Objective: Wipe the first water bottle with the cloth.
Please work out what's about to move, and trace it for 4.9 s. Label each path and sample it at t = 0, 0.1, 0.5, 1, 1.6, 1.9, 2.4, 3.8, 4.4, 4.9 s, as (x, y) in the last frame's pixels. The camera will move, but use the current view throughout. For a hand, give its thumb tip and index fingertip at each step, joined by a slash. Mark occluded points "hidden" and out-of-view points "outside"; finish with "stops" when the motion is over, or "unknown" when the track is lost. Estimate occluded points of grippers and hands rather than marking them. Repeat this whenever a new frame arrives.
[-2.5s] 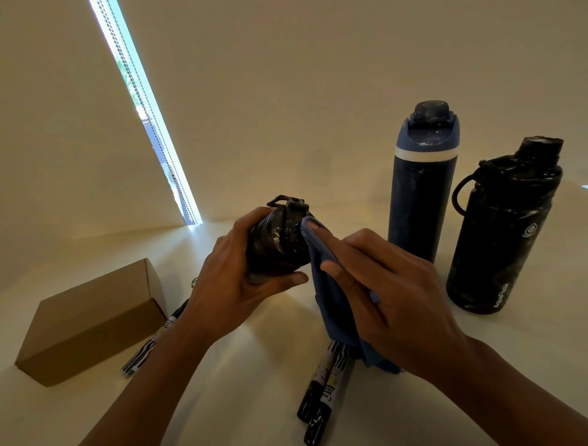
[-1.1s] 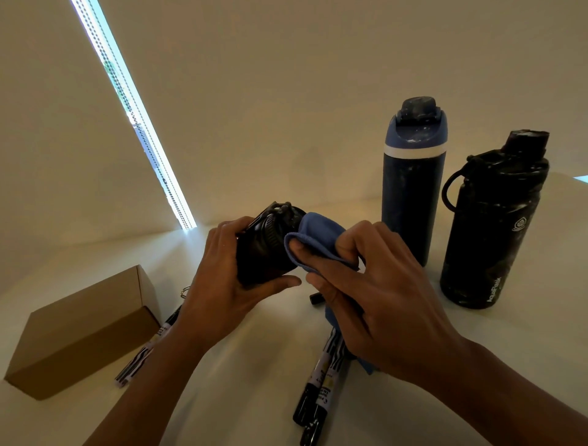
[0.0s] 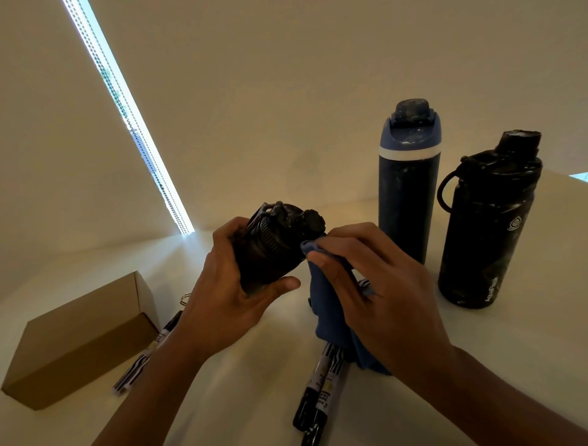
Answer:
black and grey gradient water bottle: (268, 246) (269, 247) (265, 245) (271, 258) (274, 263) (275, 263) (274, 264) (278, 270) (275, 270) (273, 275)
blue cloth: (333, 308) (333, 308) (333, 306) (349, 299) (348, 304) (348, 304) (348, 300) (355, 296) (351, 319) (347, 317)
left hand: (296, 289)/(256, 222) (296, 290)/(255, 222) (291, 288)/(249, 221) (302, 298)/(262, 228) (308, 301)/(270, 234) (306, 301)/(268, 233) (307, 301)/(267, 232) (311, 316)/(277, 237) (310, 318)/(277, 239) (310, 321)/(279, 242)
right hand: (331, 258)/(320, 240) (335, 260)/(322, 243) (336, 255)/(322, 242) (353, 233)/(340, 234) (330, 256)/(338, 225) (334, 250)/(342, 228) (340, 242)/(334, 225) (353, 238)/(348, 221) (329, 263)/(324, 238) (330, 259)/(325, 244)

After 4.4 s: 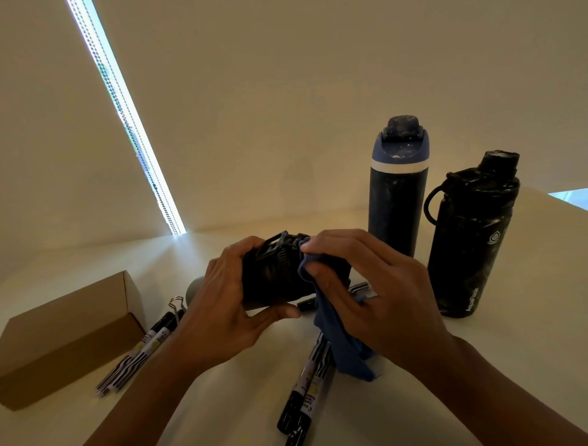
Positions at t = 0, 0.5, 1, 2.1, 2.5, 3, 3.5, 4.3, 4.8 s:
black and grey gradient water bottle: (266, 274) (264, 278) (260, 275) (263, 272) (263, 279) (264, 281) (255, 262) (247, 246) (243, 256)
blue cloth: (338, 324) (335, 321) (334, 318) (342, 290) (336, 323) (337, 325) (339, 312) (341, 294) (327, 300)
left hand: (299, 322)/(269, 243) (298, 325)/(271, 247) (296, 322)/(267, 246) (290, 320)/(258, 241) (300, 328)/(269, 249) (303, 328)/(272, 249) (286, 306)/(249, 234) (277, 286)/(236, 220) (264, 258)/(235, 219)
right hand: (319, 268)/(315, 245) (320, 265)/(316, 250) (321, 271)/(309, 248) (360, 235)/(347, 223) (311, 274)/(319, 243) (315, 269)/(319, 255) (324, 265)/(325, 236) (338, 245)/(335, 221) (325, 251)/(318, 231)

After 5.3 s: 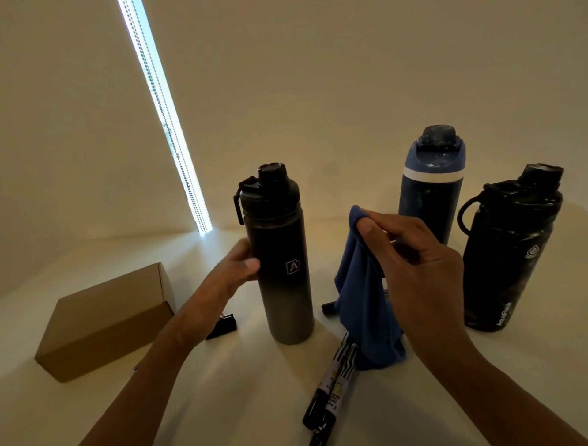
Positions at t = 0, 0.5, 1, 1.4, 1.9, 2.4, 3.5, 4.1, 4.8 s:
black and grey gradient water bottle: (279, 259) (295, 263) (301, 264) (303, 265) (308, 260) (297, 258) (306, 261) (310, 260) (302, 259)
blue cloth: (366, 299) (365, 277) (353, 274) (341, 284) (358, 279) (348, 309) (371, 276) (369, 287) (349, 287)
left hand: (267, 263)/(272, 238) (281, 277)/(276, 234) (289, 286)/(285, 243) (313, 289)/(296, 244) (302, 292)/(286, 244) (303, 289)/(285, 241) (311, 293)/(289, 239) (308, 290)/(294, 246) (306, 288)/(289, 244)
right hand: (372, 233)/(370, 213) (376, 198)/(371, 177) (363, 200)/(353, 175) (328, 234)/(325, 203) (380, 220)/(383, 193) (345, 257)/(333, 242) (348, 186)/(328, 203) (371, 226)/(350, 234) (332, 230)/(322, 183)

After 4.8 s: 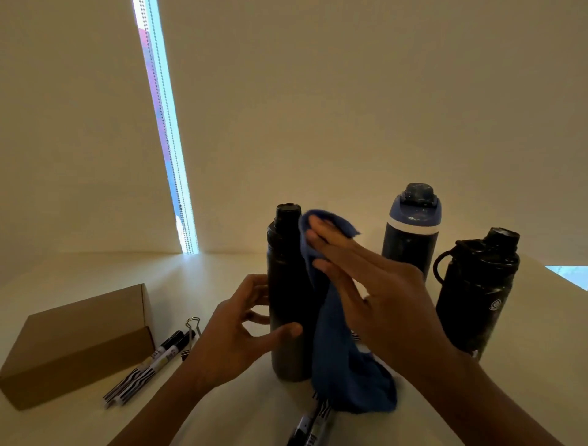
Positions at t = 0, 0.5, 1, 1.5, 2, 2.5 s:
blue cloth: (336, 326) (346, 342) (326, 306) stops
right hand: (324, 271)/(318, 229) (371, 286)/(362, 276) (301, 215)/(284, 194) (300, 218)/(281, 196) (295, 222)/(275, 198) (296, 216)/(282, 201)

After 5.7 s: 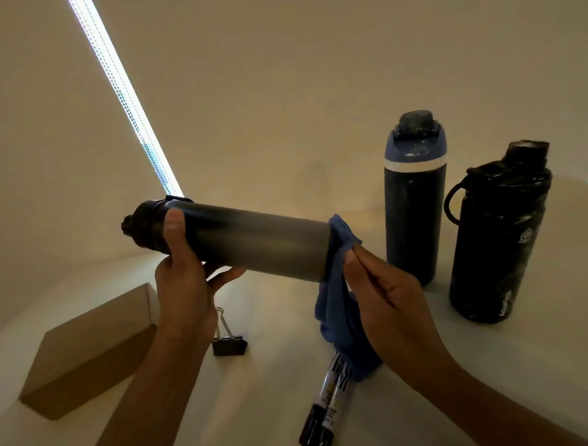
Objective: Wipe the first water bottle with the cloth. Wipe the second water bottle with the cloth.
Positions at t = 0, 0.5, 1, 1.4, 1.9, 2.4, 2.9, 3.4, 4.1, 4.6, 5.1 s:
black and grey gradient water bottle: (239, 239) (235, 243) (253, 246) (259, 235) (279, 216) (261, 228) (228, 231) (215, 232) (208, 226) stops
blue cloth: (339, 303) (317, 299) (339, 293) (335, 292) (319, 297) (322, 335) (340, 332) (336, 339) (338, 339) (344, 309) (362, 306)
left hand: (176, 217)/(197, 222) (209, 221)/(218, 224) (187, 216)/(218, 218) (195, 207)/(220, 208) (256, 184)/(256, 187) (244, 169)/(232, 186) (231, 190)/(210, 209) (216, 201)/(198, 203) (212, 242)/(194, 233) (288, 312)/(280, 305) (325, 365)/(334, 354)
right hand: (351, 255)/(400, 256) (304, 320)/(301, 262) (328, 329)/(344, 303) (303, 306)/(305, 240) (271, 267)/(294, 194) (308, 302)/(299, 275) (343, 297)/(330, 298) (342, 311)/(323, 284) (337, 284)/(327, 273) (372, 236)/(366, 226) (390, 246)/(385, 220)

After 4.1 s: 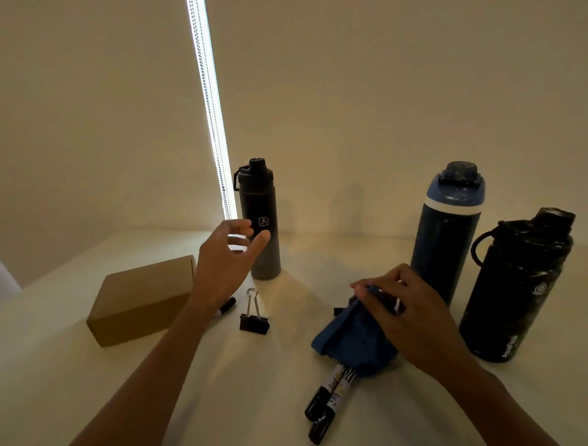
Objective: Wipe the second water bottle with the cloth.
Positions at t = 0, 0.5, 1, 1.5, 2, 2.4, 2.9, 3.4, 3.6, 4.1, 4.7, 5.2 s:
blue cloth: (356, 338) (366, 316) (380, 318) (362, 337) (374, 321) (370, 330) (363, 317) stops
black-capped marker with striped label: (326, 389) (326, 389) (326, 389) (322, 389) (326, 337) (332, 288) (322, 271) (339, 284) (341, 291) stops
left hand: (264, 233)/(249, 223) (319, 305)/(312, 299) (340, 358)/(349, 351) (328, 363)/(351, 355) (313, 333)/(322, 323) (318, 293)/(316, 292) (313, 276)/(307, 279) (329, 292)/(323, 288) (334, 299)/(329, 294) (332, 298)/(328, 293) (335, 302)/(329, 291) (337, 304)/(329, 294)
right hand: (365, 293)/(356, 282) (404, 260)/(400, 250) (417, 272)/(417, 249) (350, 308)/(371, 286) (401, 269)/(386, 279) (373, 287)/(381, 286) (395, 272)/(381, 265) (376, 284)/(385, 260) (381, 282)/(383, 259) (379, 282)/(389, 262) (385, 276)/(395, 265) (384, 276)/(391, 264)

